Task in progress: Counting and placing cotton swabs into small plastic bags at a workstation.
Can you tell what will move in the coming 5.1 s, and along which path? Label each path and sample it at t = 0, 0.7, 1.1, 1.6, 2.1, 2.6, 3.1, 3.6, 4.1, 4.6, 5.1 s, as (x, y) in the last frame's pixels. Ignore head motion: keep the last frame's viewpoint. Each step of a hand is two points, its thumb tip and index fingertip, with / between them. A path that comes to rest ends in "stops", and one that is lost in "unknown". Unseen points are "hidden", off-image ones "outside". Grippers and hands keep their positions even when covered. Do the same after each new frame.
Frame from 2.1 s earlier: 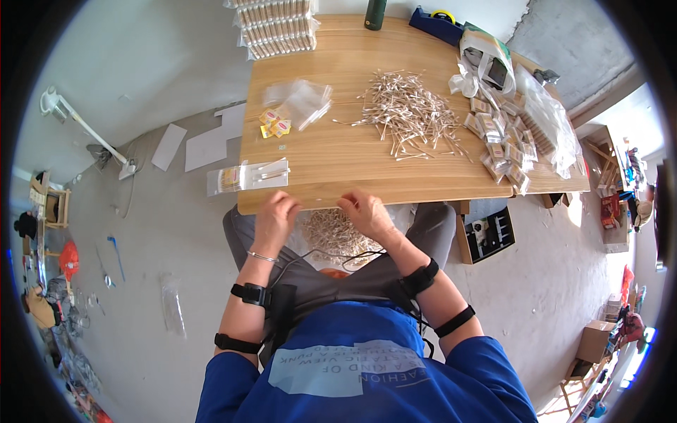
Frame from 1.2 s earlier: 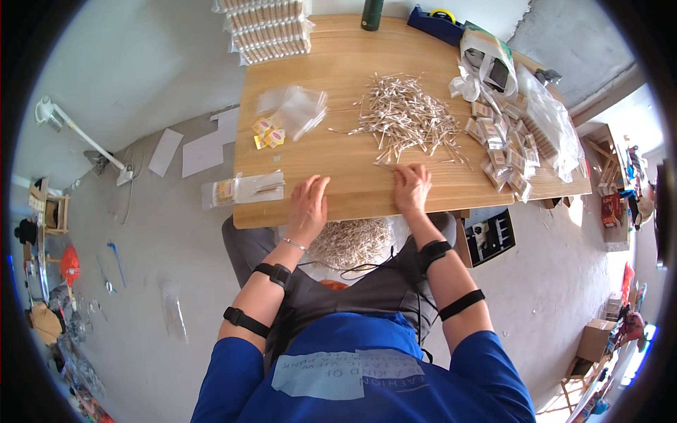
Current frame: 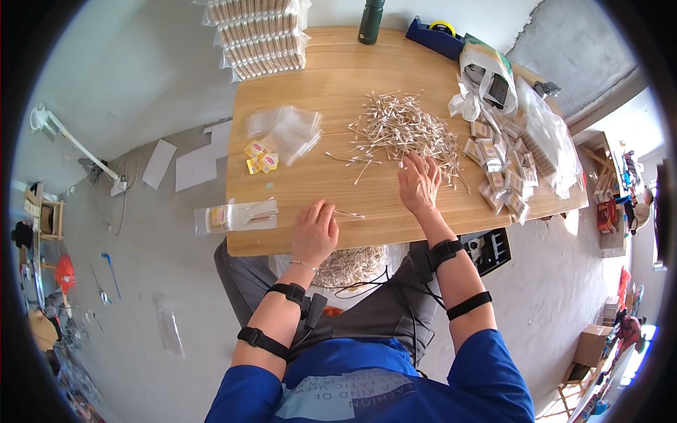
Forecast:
wooden cotton swab: hidden hidden hidden hidden hidden hidden hidden hidden (340, 183) (307, 204) (305, 205)
left hand: (331, 221)/(331, 204) (330, 220)/(326, 197) (331, 218)/(326, 198) (336, 180)/(335, 176) (340, 200)/(338, 196) (338, 198)/(334, 194) (337, 197)/(334, 197) (347, 201)/(348, 197) (327, 186)/(325, 185) (290, 200)/(292, 193) (296, 213)/(293, 204)
right hand: (402, 175)/(407, 156) (358, 210)/(351, 194) (388, 204)/(391, 186) stops

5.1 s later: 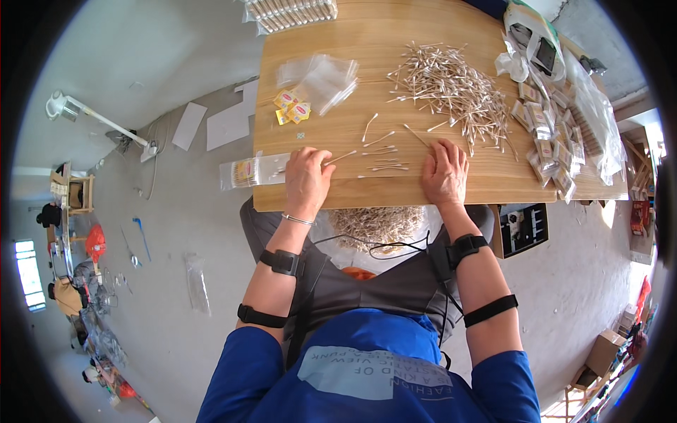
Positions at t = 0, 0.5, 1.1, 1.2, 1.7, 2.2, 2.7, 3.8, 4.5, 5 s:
wooden cotton swab: (340, 158) (345, 155) (279, 148) (283, 152) (282, 154) (282, 154) hidden hidden hidden hidden
left hand: (329, 166)/(326, 157) (336, 159)/(332, 158) (269, 147)/(268, 149) (276, 148)/(275, 147) (365, 131)/(365, 115) (364, 158)/(377, 155) (395, 156)/(400, 134) (392, 207)/(395, 196) (375, 165)/(377, 150) (378, 171)/(378, 156)
right hand: (430, 159)/(434, 143) (430, 159)/(435, 143) (429, 159)/(434, 144) (431, 160)/(434, 144) (431, 158)/(435, 143) (432, 157)/(434, 143) (429, 158)/(433, 143) (426, 160)/(427, 143) (432, 154)/(431, 139) (410, 98)/(421, 78)

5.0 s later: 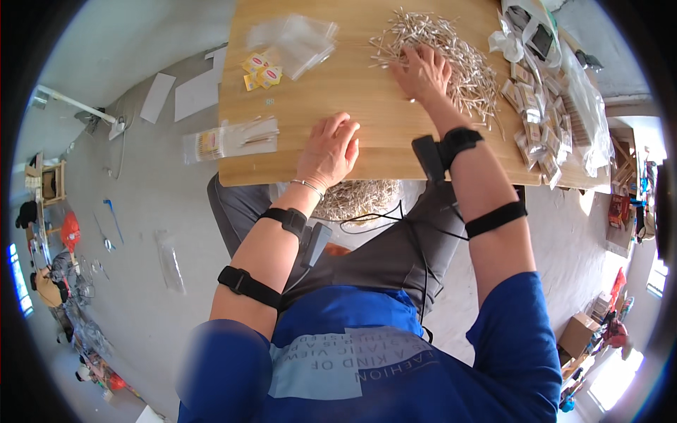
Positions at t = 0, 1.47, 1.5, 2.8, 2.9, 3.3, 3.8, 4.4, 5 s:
few cotton swabs: hidden (366, 126) (367, 126) (370, 137) (370, 137) (370, 137) (378, 141) (363, 145) (363, 145)
left hand: (353, 141)/(354, 125) (333, 126)/(335, 103) (337, 126)/(340, 107) (351, 141)/(351, 118) (352, 143)/(352, 117) (357, 148)/(357, 123) (373, 143)/(374, 129) (343, 108)/(341, 108) (337, 149)/(339, 130)
right hand: (392, 65)/(405, 46) (407, 139)/(411, 113) (416, 138)/(421, 112) (419, 138)/(423, 125) (419, 137)/(422, 125) (419, 139)/(416, 129) stops

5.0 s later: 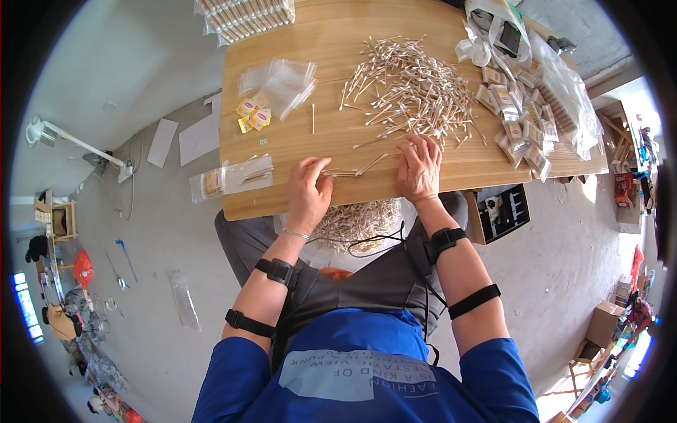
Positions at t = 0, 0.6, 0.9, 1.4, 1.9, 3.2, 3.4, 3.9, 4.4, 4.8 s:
frayed cotton swab: (369, 143) (369, 143) (369, 143) (369, 143) hidden (349, 187) (344, 197) (344, 206) stops
few cotton swabs: (350, 172) (357, 172) (354, 168) (340, 198) hidden hidden hidden hidden hidden hidden
left hand: (329, 178)/(328, 160) (351, 178)/(343, 159) (378, 177)/(377, 168) (379, 222)/(385, 215) (360, 158)/(358, 153) (347, 199)/(340, 177) (347, 200)/(343, 183) (335, 195)/(342, 195) (335, 193)/(344, 196) (337, 193)/(345, 190)
right hand: (402, 157)/(400, 146) (402, 157)/(399, 144) (403, 156)/(400, 144) (404, 155)/(402, 145) (402, 157)/(401, 146) (354, 206)/(350, 201) (351, 213)/(349, 205) (354, 218)/(357, 218) (353, 217)/(355, 221) (354, 213)/(353, 216)

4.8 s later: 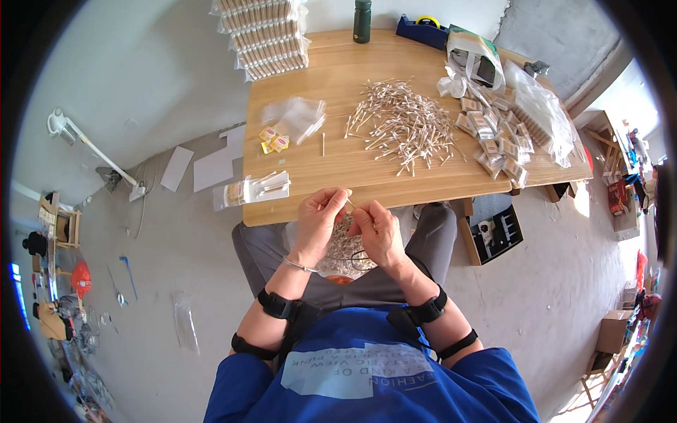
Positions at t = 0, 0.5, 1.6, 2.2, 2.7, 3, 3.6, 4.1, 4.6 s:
left hand: (343, 191)/(349, 191) (340, 191)/(348, 194) (343, 191)/(350, 195) (344, 191)/(349, 198) (328, 187)/(336, 191) (352, 203)/(356, 200) (336, 197)/(346, 200) stops
right hand: (357, 210)/(356, 215) (354, 211)/(353, 216) (356, 211)/(355, 213) (359, 210)/(355, 216) (363, 207)/(358, 219) (360, 212)/(355, 223) (353, 216)/(351, 224) stops

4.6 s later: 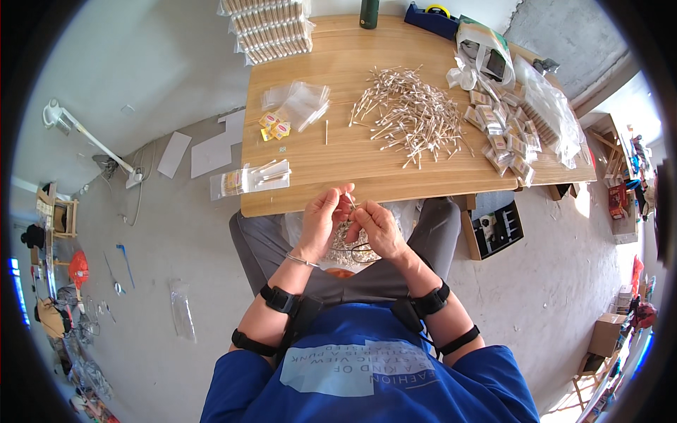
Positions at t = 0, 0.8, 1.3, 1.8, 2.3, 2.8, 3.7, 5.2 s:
wooden cotton swab: (326, 132) (326, 132) (368, 149) hidden hidden hidden hidden hidden
small bunch of cotton swabs: hidden hidden hidden (373, 128) (366, 171) (348, 169) (345, 168) (342, 168)
left hand: (339, 191)/(351, 190) (335, 175)/(326, 156) (358, 152)/(367, 140) (365, 121)/(370, 113) (353, 175)/(359, 165) (326, 177)/(325, 159) (316, 176)/(320, 154) (316, 175)/(320, 157)
right hand: (356, 210)/(353, 221) (399, 167)/(409, 143) (406, 166)/(421, 147) (403, 168)/(419, 147) (405, 163)/(421, 142) (399, 169)/(407, 151) (377, 188)/(379, 178) (378, 193)/(379, 191)

